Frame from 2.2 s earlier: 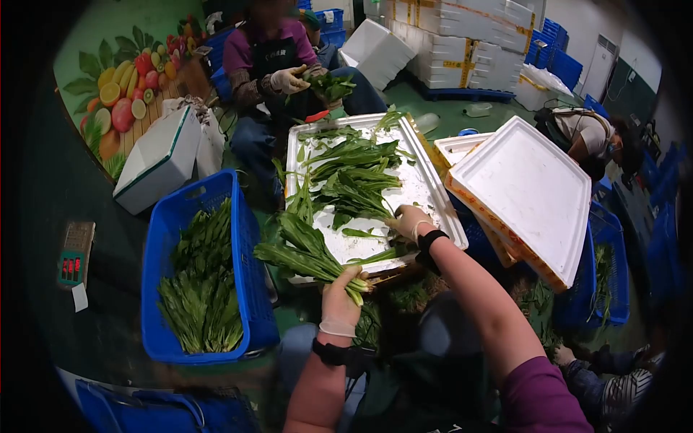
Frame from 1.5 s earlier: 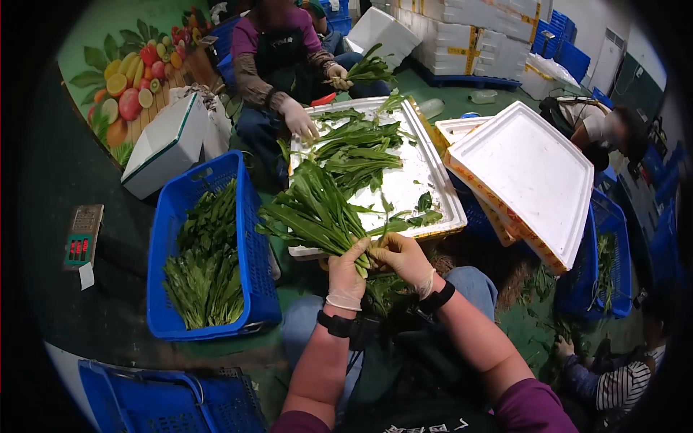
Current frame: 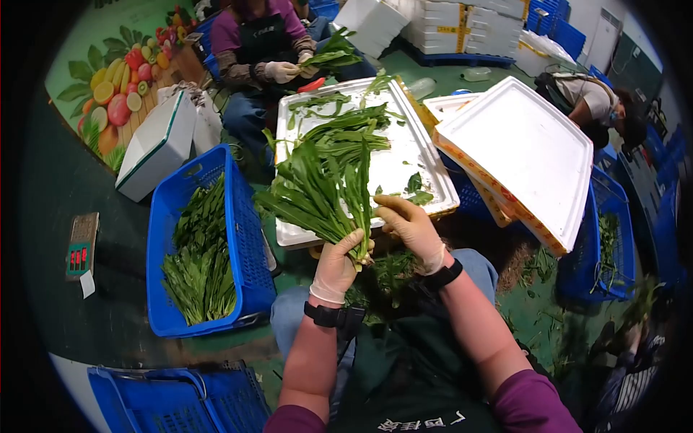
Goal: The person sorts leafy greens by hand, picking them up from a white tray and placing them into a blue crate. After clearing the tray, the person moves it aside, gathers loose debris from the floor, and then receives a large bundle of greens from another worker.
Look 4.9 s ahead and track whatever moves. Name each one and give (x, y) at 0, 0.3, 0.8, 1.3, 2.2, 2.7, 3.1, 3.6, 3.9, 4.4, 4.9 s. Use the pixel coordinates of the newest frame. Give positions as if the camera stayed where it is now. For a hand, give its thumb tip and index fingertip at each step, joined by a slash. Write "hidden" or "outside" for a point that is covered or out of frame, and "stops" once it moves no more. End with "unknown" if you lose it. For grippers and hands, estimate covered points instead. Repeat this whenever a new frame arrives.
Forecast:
large bunch of leafy greens: (319, 200) (329, 204) (282, 215) (334, 204) (306, 204) (342, 205) (316, 209) (287, 207) (282, 210) (289, 213) (305, 206)
left hand: (356, 229)/(361, 223) (371, 235)/(370, 226) (317, 222)/(325, 217) (367, 235)/(374, 228) (344, 229)/(348, 219) (366, 243)/(373, 236) (349, 234)/(354, 230) (330, 230)/(337, 228) (324, 229)/(331, 227) (335, 227)/(341, 221) (344, 232)/(338, 224)
right hand: (382, 212)/(377, 204) (389, 214)/(394, 204) (361, 286)/(357, 280) (384, 217)/(383, 218) (383, 216)/(374, 213) (380, 221)/(383, 223) (378, 205)/(374, 201) (383, 146)/(381, 121) (377, 176)/(379, 169) (369, 196)/(364, 194) (354, 232)/(356, 228)

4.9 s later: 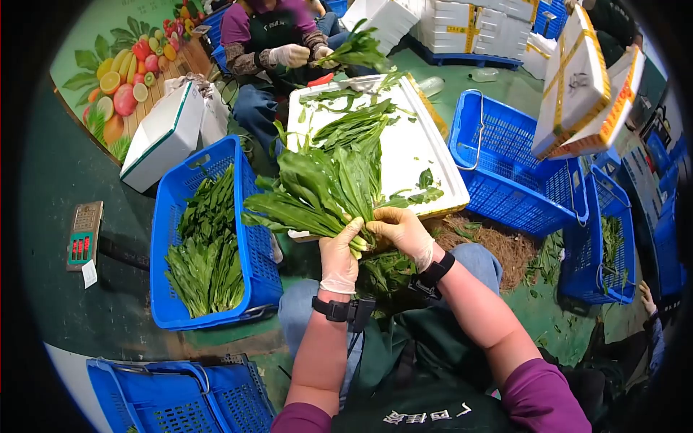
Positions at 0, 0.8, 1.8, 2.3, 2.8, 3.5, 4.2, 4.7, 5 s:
large bunch of leafy greens: (319, 197) (320, 201) (279, 201) (297, 197) (312, 200) (303, 195) (292, 203) (266, 215) (276, 213)
left hand: (358, 224)/(352, 217) (350, 222)/(359, 218) (319, 217)/(319, 206) (339, 214)/(333, 206) (350, 220)/(347, 211) (348, 221)/(341, 207) (328, 219)/(326, 211) (306, 220)/(309, 215) (314, 223)/(315, 218)
right hand: (369, 225)/(369, 221) (374, 232)/(375, 229) (383, 184)/(394, 183) (360, 206)/(361, 209) (368, 220)/(366, 221) (357, 220)/(353, 219) (359, 233)/(351, 228) (386, 193)/(384, 191) (392, 188)/(384, 191)

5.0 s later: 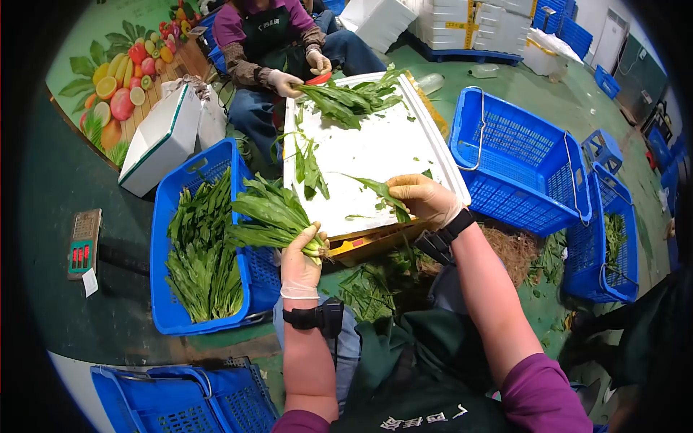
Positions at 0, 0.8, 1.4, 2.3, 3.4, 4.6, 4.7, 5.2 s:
large bunch of leafy greens: (273, 219) (353, 197) (340, 214) (213, 275) (227, 278) hidden hidden hidden
small sprig of leafy greens: (310, 171) (310, 171) (310, 171) (310, 171) (310, 171) (317, 152) (328, 153) (358, 182)
left hand: (310, 229)/(312, 223) (375, 251)/(375, 245) (370, 238)/(373, 229) (247, 299)/(234, 294) (184, 265)/(183, 266) (321, 165)/(314, 157) (320, 167)/(321, 155) (335, 173)/(353, 173)
right hand: (390, 192)/(382, 195) (400, 191)/(385, 192) (360, 221)/(353, 216) (381, 188)/(370, 184) (363, 198)/(355, 198) (392, 202)/(379, 201) (398, 197)/(388, 193) (378, 209)/(373, 201)

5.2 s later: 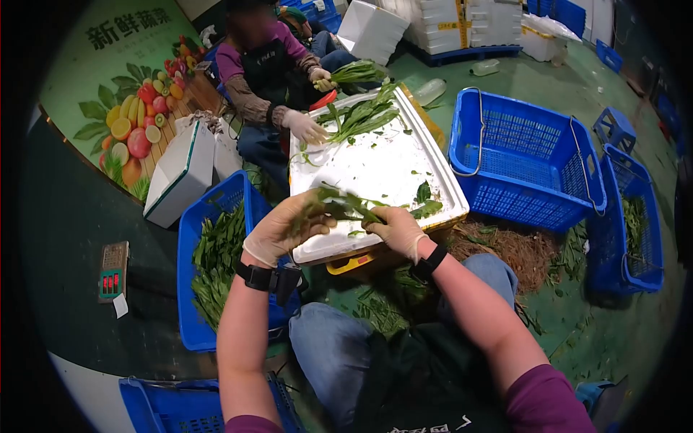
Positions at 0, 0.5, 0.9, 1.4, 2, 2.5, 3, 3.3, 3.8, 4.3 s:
small sprig of leafy greens: (344, 206) (350, 191) (330, 194) (301, 191) (371, 172) (357, 194) (325, 184) (334, 206) (331, 210) (124, 271)
left hand: (314, 202)/(336, 198) (358, 219)/(370, 218) (347, 216)/(347, 213) (319, 209)/(319, 207) (347, 213)/(342, 202) (353, 239)/(358, 235) (352, 228)/(360, 212) (364, 233)/(379, 232) (365, 230)/(371, 224) (157, 306)/(166, 298)
right hand: (370, 228)/(367, 220) (360, 236)/(356, 250) (355, 236)/(360, 233) (362, 282)/(359, 271) (379, 188)/(376, 190) (387, 186)/(383, 188) (365, 243)/(366, 237) (380, 251)/(386, 248) (390, 283)/(389, 276) (397, 273)/(395, 259)

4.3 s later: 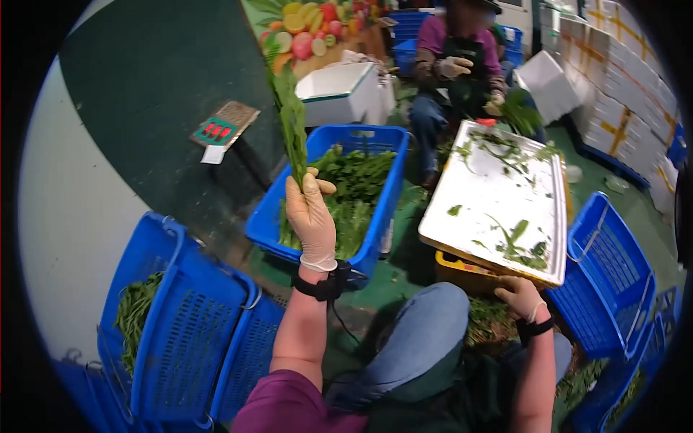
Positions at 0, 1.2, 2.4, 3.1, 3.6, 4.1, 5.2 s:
white foam tray: (500, 200) (509, 200) (594, 184) (652, 322) hidden outside outside
left hand: (314, 177)/(323, 177) (485, 313)/(489, 313) (482, 326)/(484, 323) (491, 337)/(492, 338) (490, 340)/(489, 339) (485, 335)/(483, 335) (473, 347)/(473, 341)
right hand: (498, 292)/(500, 282) (557, 262)/(558, 280) (642, 186)/(656, 191) unknown

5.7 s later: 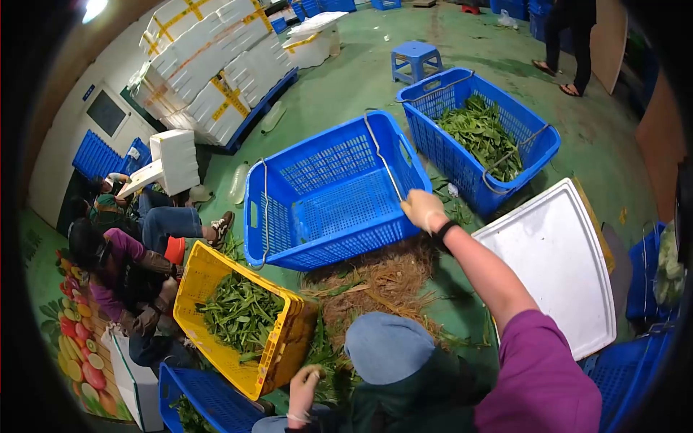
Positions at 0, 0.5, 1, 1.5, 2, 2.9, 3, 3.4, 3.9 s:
white foam tray: (552, 268) (552, 268) (552, 268) (540, 292) (606, 296) (588, 298) stops
empty blue crate: (334, 193) (340, 194) (315, 164) stops
blue crate with leaf scraps: (479, 139) (479, 139) (479, 139) (479, 139) (479, 139) (479, 139) (479, 138) (485, 174) (485, 228)
left hand: (318, 372)/(321, 368) (323, 237)/(336, 242) (328, 269)/(337, 263) (344, 352)/(353, 350) (357, 357)/(365, 358) (352, 367)/(359, 366) (344, 372)/(352, 368) (320, 355)/(325, 350) (471, 268)/(459, 260)
right hand: (405, 202)/(412, 204) (424, 207)/(421, 221) (459, 190)/(471, 172) (595, 312)/(607, 302) (632, 329)/(638, 325) (507, 201)/(511, 184) (492, 194)/(498, 175) (483, 256)/(491, 242) (539, 279)/(531, 278)

